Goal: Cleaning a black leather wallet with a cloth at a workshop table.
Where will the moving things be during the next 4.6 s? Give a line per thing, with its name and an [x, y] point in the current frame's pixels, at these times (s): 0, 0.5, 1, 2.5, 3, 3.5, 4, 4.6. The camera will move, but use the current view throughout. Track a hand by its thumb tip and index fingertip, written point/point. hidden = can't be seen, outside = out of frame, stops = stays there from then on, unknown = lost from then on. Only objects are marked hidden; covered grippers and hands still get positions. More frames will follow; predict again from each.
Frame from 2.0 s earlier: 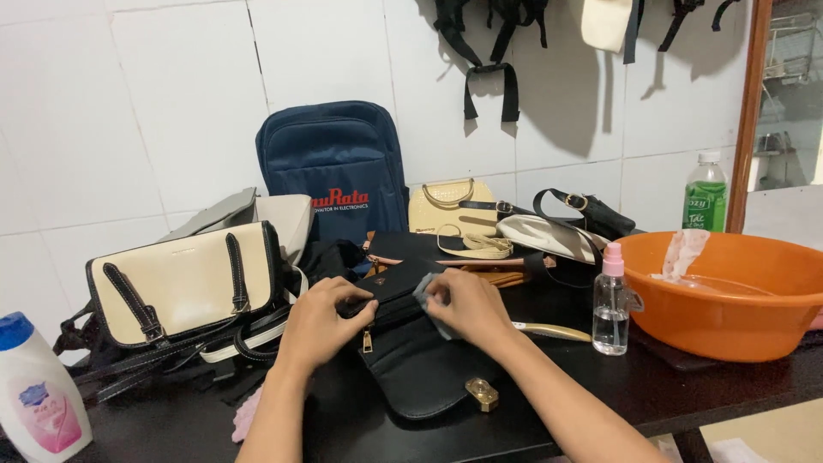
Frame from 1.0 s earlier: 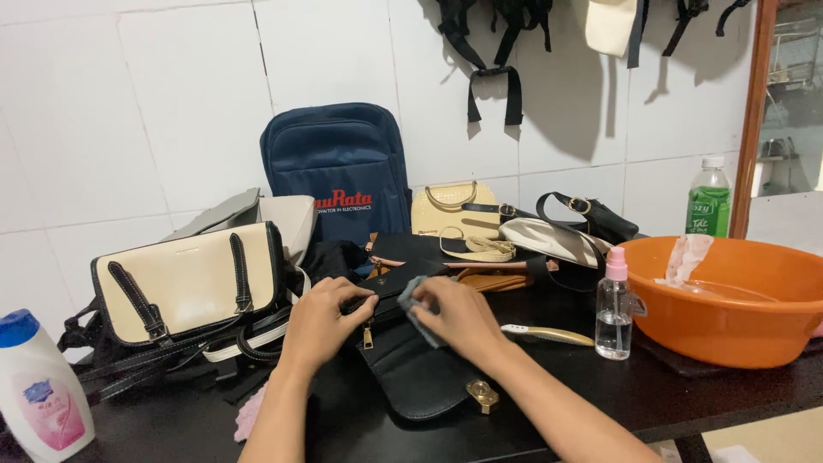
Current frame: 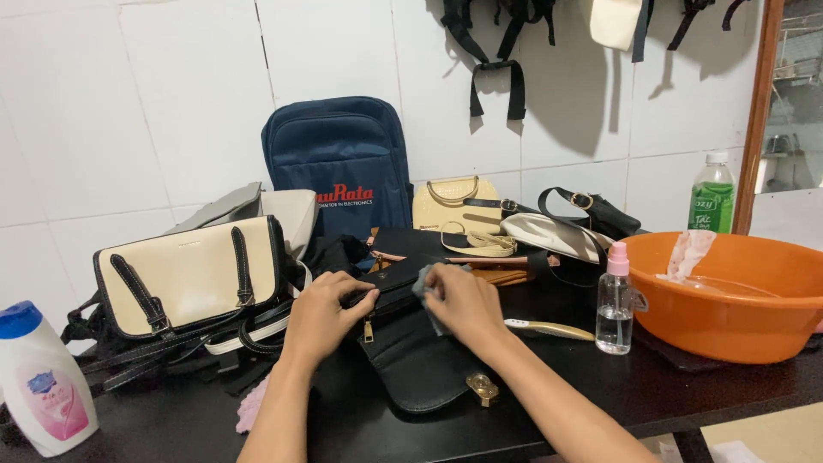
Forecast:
small grey cloth: [427, 291] [408, 300] [432, 288] [445, 279] [434, 281] [400, 298] [434, 276] [452, 284]
right hand: [429, 300]/[429, 288] [412, 308]/[407, 296] [435, 296]/[434, 284] [447, 287]/[450, 275] [440, 292]/[439, 283] [403, 315]/[401, 306] [440, 288]/[441, 279] [458, 289]/[460, 285]

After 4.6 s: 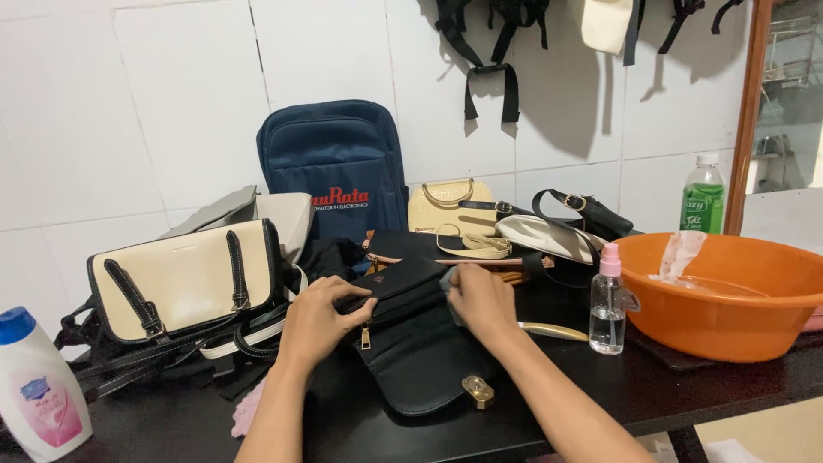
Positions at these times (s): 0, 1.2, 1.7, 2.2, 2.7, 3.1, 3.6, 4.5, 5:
small grey cloth: [449, 286] [401, 309] [441, 280] [405, 303] [432, 276] [420, 293] [408, 293] [397, 306] [453, 286]
right hand: [454, 290]/[456, 287] [400, 315]/[400, 307] [446, 290]/[449, 283] [410, 312]/[405, 299] [439, 290]/[440, 280] [425, 305]/[425, 294] [416, 303]/[414, 292] [403, 321]/[400, 312] [464, 291]/[466, 287]

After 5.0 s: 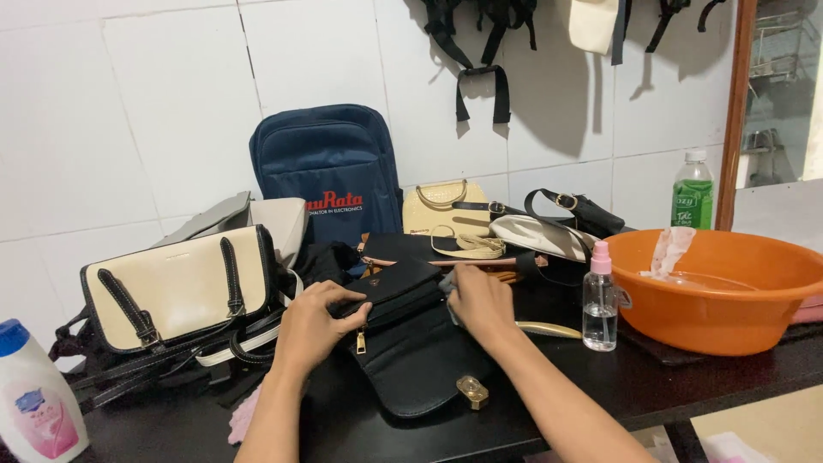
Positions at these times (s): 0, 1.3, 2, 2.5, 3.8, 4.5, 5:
small grey cloth: [447, 287] [387, 298] [439, 281] [398, 290] [429, 279] [420, 273] [434, 271]
right hand: [458, 291]/[460, 287] [391, 311]/[381, 307] [451, 295]/[449, 293] [406, 306]/[398, 298] [437, 298]/[434, 285] [425, 293]/[420, 283] [439, 287]/[436, 276]

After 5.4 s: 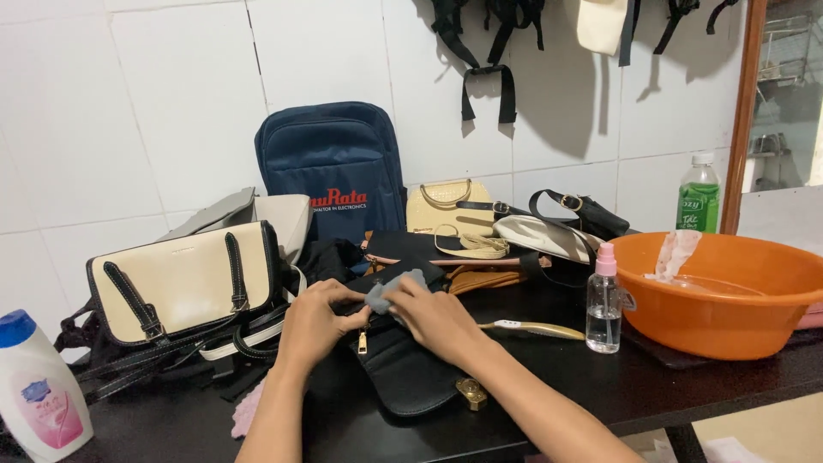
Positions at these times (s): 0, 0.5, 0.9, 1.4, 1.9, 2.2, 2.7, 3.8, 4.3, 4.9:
small grey cloth: [387, 293] [452, 275] [428, 274] [446, 277] [451, 288] [454, 287] [450, 283] [498, 276] [457, 294] [467, 276]
left hand: [373, 310]/[366, 299] [371, 308]/[369, 300] [371, 307]/[368, 297] [371, 306]/[368, 297] [371, 310]/[369, 299] [370, 307]/[369, 297] [370, 308]/[369, 299] [371, 309]/[368, 299] [374, 310]/[370, 300] [367, 399]/[387, 351]
right hand: [395, 309]/[386, 301] [468, 291]/[463, 292] [438, 284]/[440, 282] [450, 286]/[455, 279] [459, 295]/[463, 291] [466, 291]/[470, 288] [454, 288]/[461, 283] [508, 286]/[511, 283] [460, 301]/[469, 298] [477, 269]/[484, 276]

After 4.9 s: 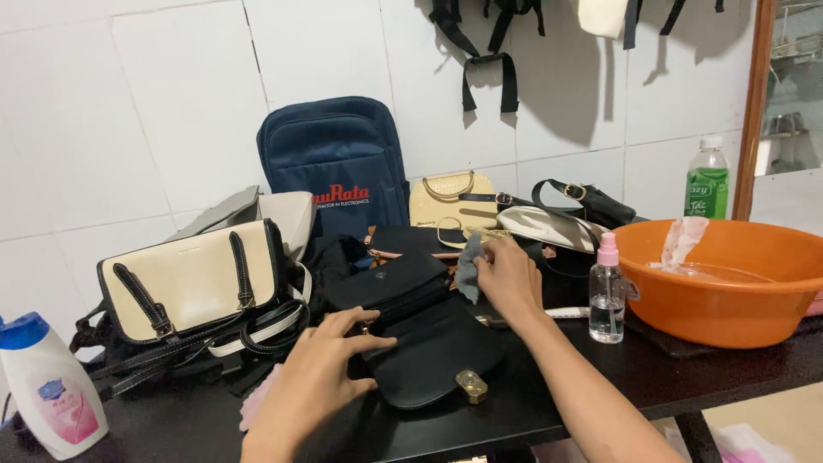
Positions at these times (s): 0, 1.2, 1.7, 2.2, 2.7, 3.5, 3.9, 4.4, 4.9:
black leather flap wallet: [411, 328] [396, 307] [416, 331] [416, 329] [415, 329] [436, 339] [429, 323] [375, 234] [389, 259]
small grey cloth: [469, 266] [470, 261] [468, 263] [459, 287] [460, 285] [500, 262] [504, 227] [493, 230] [446, 263]
left hand: [372, 388]/[391, 342] [380, 365]/[385, 351] [371, 320]/[373, 308] [375, 281]/[349, 278] [390, 292]/[364, 300] [465, 304]/[458, 290] [441, 261]/[428, 259] [342, 186]/[331, 198] [336, 245]/[335, 254]
right hand: [479, 259]/[486, 267] [481, 253]/[483, 247] [478, 255]/[481, 251] [471, 283]/[470, 278] [468, 286]/[465, 280] [507, 269]/[512, 271] [516, 223]/[521, 225] [500, 230]/[508, 227] [450, 265]/[449, 254]

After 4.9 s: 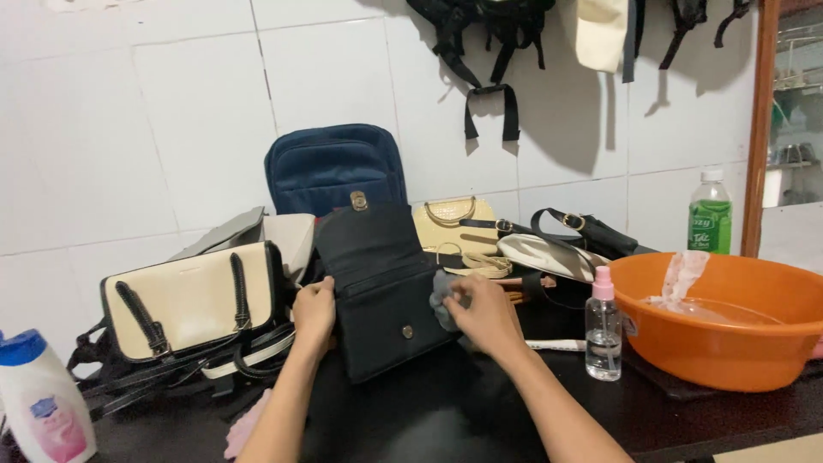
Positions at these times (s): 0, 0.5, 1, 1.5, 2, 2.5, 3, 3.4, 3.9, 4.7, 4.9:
small grey cloth: [444, 300] [409, 331] [406, 323] [434, 308] [364, 288] [381, 325] [429, 312] [389, 328] [450, 295] stops
left hand: [331, 277]/[331, 286] [338, 290]/[340, 286] [334, 275]/[336, 295] [340, 279]/[345, 292] [338, 287]/[353, 282] [342, 286]/[356, 279] [338, 286]/[350, 293] [339, 284]/[351, 293] [341, 283]/[351, 289] [342, 288]/[348, 295] [336, 288]/[338, 298]
right hand: [448, 303]/[448, 290] [420, 333]/[414, 335] [415, 332]/[413, 326] [444, 317]/[448, 324] [373, 302]/[369, 294] [396, 336]/[396, 331] [442, 324]/[449, 331] [398, 342]/[395, 335] [466, 309]/[469, 312] stops

